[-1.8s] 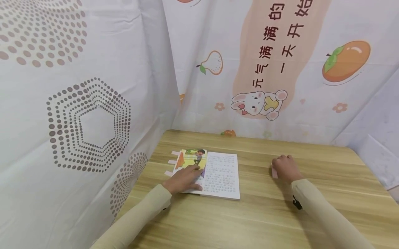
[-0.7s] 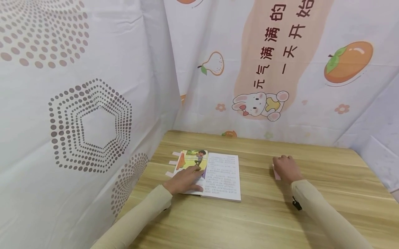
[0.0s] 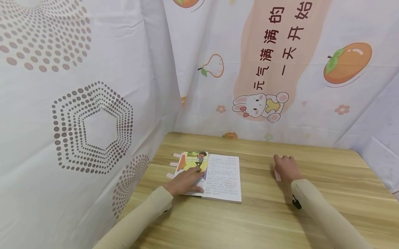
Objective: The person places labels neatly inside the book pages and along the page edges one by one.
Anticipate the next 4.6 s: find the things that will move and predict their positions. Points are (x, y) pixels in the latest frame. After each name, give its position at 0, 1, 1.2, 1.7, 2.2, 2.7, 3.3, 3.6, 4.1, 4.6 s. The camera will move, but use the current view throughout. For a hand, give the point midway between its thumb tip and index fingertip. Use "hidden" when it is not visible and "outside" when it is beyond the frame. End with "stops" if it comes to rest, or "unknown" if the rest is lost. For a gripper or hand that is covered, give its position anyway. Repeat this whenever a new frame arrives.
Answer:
pink sticky label strip: hidden hidden hidden (273, 166) (269, 163) (265, 162) (259, 160) (254, 159) (247, 159) (240, 159)
right hand: (279, 166) (277, 164) (276, 165) (274, 164) (268, 162) (264, 161) (257, 161) (253, 160) (246, 160) (240, 160)

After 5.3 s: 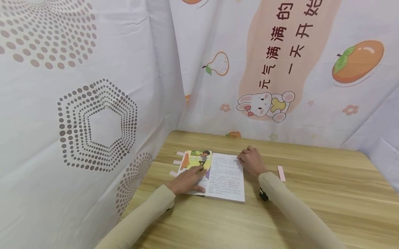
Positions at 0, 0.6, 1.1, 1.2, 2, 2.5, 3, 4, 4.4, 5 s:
right hand: (238, 160) (237, 163) (236, 164) (236, 164) (237, 166) (245, 169) (261, 173) (280, 180) stops

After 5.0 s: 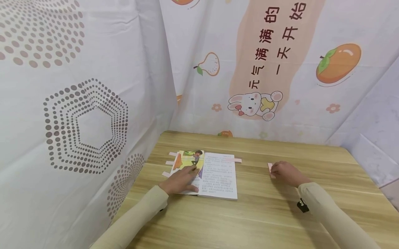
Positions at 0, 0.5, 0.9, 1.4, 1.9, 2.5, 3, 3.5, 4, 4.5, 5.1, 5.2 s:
right hand: (272, 176) (272, 175) (274, 172) (273, 169) (273, 170) (272, 166) stops

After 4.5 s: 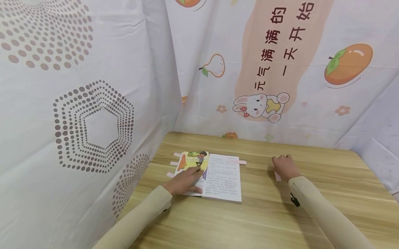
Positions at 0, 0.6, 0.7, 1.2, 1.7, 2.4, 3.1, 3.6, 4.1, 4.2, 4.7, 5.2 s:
pink sticky label strip: hidden hidden hidden hidden hidden (274, 166) (267, 166) (262, 165) (257, 165) (255, 165) (251, 165) (245, 166)
right hand: (277, 167) (277, 166) (277, 167) (278, 165) (278, 165) (275, 166) (267, 167) (263, 166) (258, 166) (257, 166) (251, 167) (245, 167)

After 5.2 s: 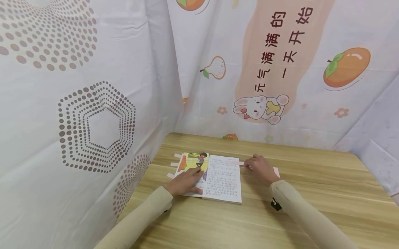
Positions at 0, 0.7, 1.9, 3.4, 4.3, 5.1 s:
pink sticky label strip: (246, 167) (239, 168) (235, 171) (232, 171) (235, 172) (240, 173)
right hand: (246, 168) (239, 169) (235, 174) (233, 177) (238, 177) (264, 178)

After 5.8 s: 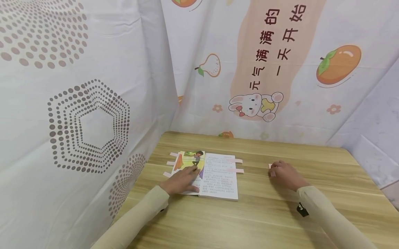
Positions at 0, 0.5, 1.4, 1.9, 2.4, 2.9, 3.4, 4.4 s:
right hand: (271, 178) (272, 176) (270, 170) (273, 171) (271, 168) (274, 171) stops

